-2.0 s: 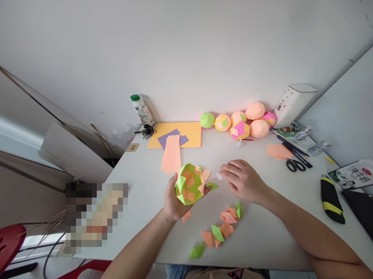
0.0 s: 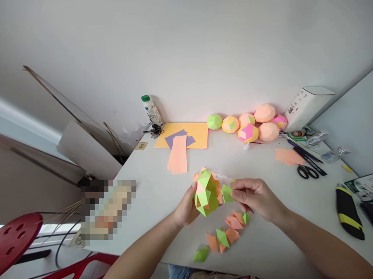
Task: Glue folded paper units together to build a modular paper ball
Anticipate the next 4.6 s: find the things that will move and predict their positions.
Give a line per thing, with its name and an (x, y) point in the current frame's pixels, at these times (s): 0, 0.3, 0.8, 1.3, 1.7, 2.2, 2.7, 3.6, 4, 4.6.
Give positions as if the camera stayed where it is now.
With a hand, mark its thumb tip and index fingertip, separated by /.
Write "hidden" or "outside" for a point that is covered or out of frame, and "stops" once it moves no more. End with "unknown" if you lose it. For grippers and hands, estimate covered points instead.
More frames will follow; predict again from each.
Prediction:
green folded paper unit: (228, 194) (222, 195) (221, 199) (220, 200) (219, 200) (218, 202) (218, 202) (218, 202) (218, 200) (221, 199)
left hand: (198, 180)/(218, 183) (200, 184)/(219, 185) (199, 183)/(218, 184) (201, 185)/(214, 181) (210, 199)/(210, 179) (211, 200)/(210, 180) (211, 199)/(208, 180) (213, 203)/(208, 180) (216, 206)/(210, 181) (218, 207)/(213, 183)
right hand: (231, 192)/(232, 199) (225, 194)/(226, 199) (223, 197)/(224, 201) (221, 196)/(222, 202) (221, 197)/(222, 203) (219, 199)/(223, 205) (220, 199)/(222, 205) (220, 199)/(223, 205) (218, 202)/(221, 207) (218, 203)/(222, 209)

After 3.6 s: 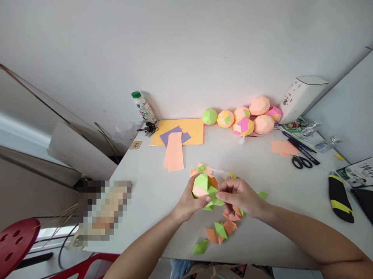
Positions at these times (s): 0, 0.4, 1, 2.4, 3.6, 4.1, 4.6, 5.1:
partly built green and peach paper ball: (204, 191) (205, 192) (206, 193) (218, 182) (203, 174) (178, 166) (180, 167) (184, 171)
green folded paper unit: (201, 168) (201, 168) (201, 168) (201, 168) (201, 168) (201, 168) (205, 171) (209, 175)
left hand: (210, 197)/(205, 175) (212, 200)/(207, 176) (214, 201)/(210, 178) (202, 197)/(201, 203) (197, 180)/(205, 179) (176, 167)/(183, 163) (179, 168)/(187, 166) (185, 170)/(193, 168)
right hand: (216, 193)/(220, 199) (214, 196)/(218, 200) (214, 197)/(219, 203) (221, 179)/(223, 187) (213, 194)/(208, 185) (213, 178)/(207, 176) (205, 168)/(203, 170) (218, 176)/(216, 178)

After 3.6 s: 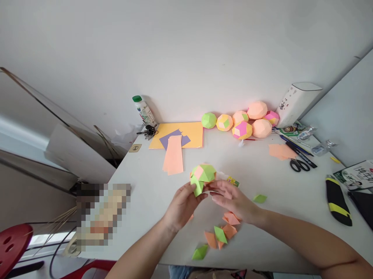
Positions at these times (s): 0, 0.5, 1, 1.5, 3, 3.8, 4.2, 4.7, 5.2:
partly built green and peach paper ball: (203, 177) (178, 170) (180, 170) (184, 174) (186, 172) (187, 173) stops
small glue bottle with white nozzle: (228, 179) (228, 179) (228, 179) hidden (224, 167) (221, 180) (222, 176) (221, 181) (225, 169)
green folded paper unit: (201, 171) (201, 171) (204, 175) (208, 178) (199, 176) (199, 178) (201, 179) (199, 178) (201, 180)
left hand: (197, 183)/(204, 182) (176, 170)/(183, 166) (179, 171)/(187, 169) (185, 173)/(193, 171) (185, 172)/(191, 166) (186, 173)/(192, 168) stops
right hand: (213, 197)/(208, 188) (213, 181)/(207, 179) (204, 172)/(202, 173) (218, 179)/(216, 182) (227, 173)/(221, 167) (229, 184)/(216, 177) (229, 180)/(217, 173) (230, 185)/(217, 179) (230, 174)/(227, 168)

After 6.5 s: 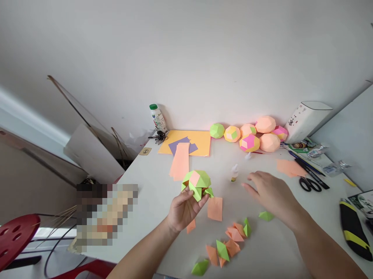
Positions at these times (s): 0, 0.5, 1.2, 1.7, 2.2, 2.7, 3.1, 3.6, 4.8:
partly built green and peach paper ball: (196, 184) (200, 188) (211, 187) (214, 194) (209, 212) (205, 208) stops
green folded paper unit: (209, 192) (212, 197) (230, 183) (231, 186) (226, 190) (220, 196) (218, 197) (219, 199) (218, 205)
left hand: (194, 190)/(198, 175) (198, 196)/(202, 182) (207, 201)/(225, 205) (185, 181)/(187, 191) (205, 194)/(223, 197) (201, 195)/(215, 193) (199, 193)/(214, 194) (201, 194)/(212, 193) (201, 192)/(213, 191)
right hand: (245, 183)/(249, 186) (216, 201)/(214, 203) (233, 185)/(228, 187) (235, 185)/(229, 187) (228, 191)/(222, 190) (226, 199)/(224, 201) (224, 198)/(220, 201) (221, 194)/(216, 199) (220, 201)/(220, 208)

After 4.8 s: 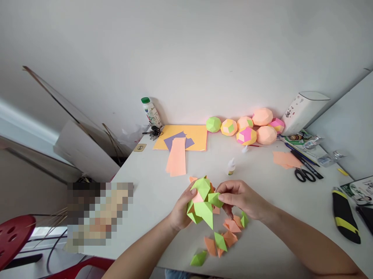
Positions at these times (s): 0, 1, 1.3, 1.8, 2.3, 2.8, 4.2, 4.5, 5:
partly built green and peach paper ball: (201, 201) (203, 204) (202, 204) (203, 203) (203, 204) (204, 204) (205, 204) (207, 203) (206, 193)
left hand: (198, 187)/(210, 185) (200, 190)/(210, 186) (200, 190)/(210, 186) (200, 190)/(209, 186) (203, 196)/(208, 181) (203, 195)/(207, 181) (207, 197)/(209, 183) (202, 192)/(207, 182) (201, 191)/(197, 176)
right hand: (218, 195)/(218, 202) (216, 193)/(217, 207) (216, 193)/(217, 206) (217, 194)/(218, 207) (215, 195)/(221, 210) (215, 198)/(216, 203) (213, 203)/(221, 196) (217, 193)/(218, 186) (215, 194)/(215, 178)

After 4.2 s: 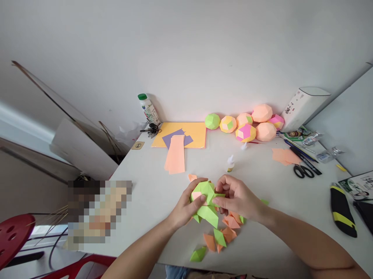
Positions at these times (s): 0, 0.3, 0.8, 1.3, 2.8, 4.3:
partly built green and peach paper ball: (205, 201) (206, 200) (205, 190) (211, 198) (209, 205) (207, 208)
green folded paper unit: (218, 198) (215, 192) (214, 191) (218, 194) (211, 204) (209, 204)
left hand: (206, 194)/(208, 181) (201, 190)/(206, 179) (200, 188)/(196, 173) (205, 191)/(210, 188) (199, 187)/(208, 196) (201, 188)/(203, 203)
right hand: (212, 200)/(220, 193) (216, 190)/(217, 183) (214, 191)/(215, 175) (216, 195)/(215, 190) (212, 197)/(214, 199) (203, 209)/(212, 210)

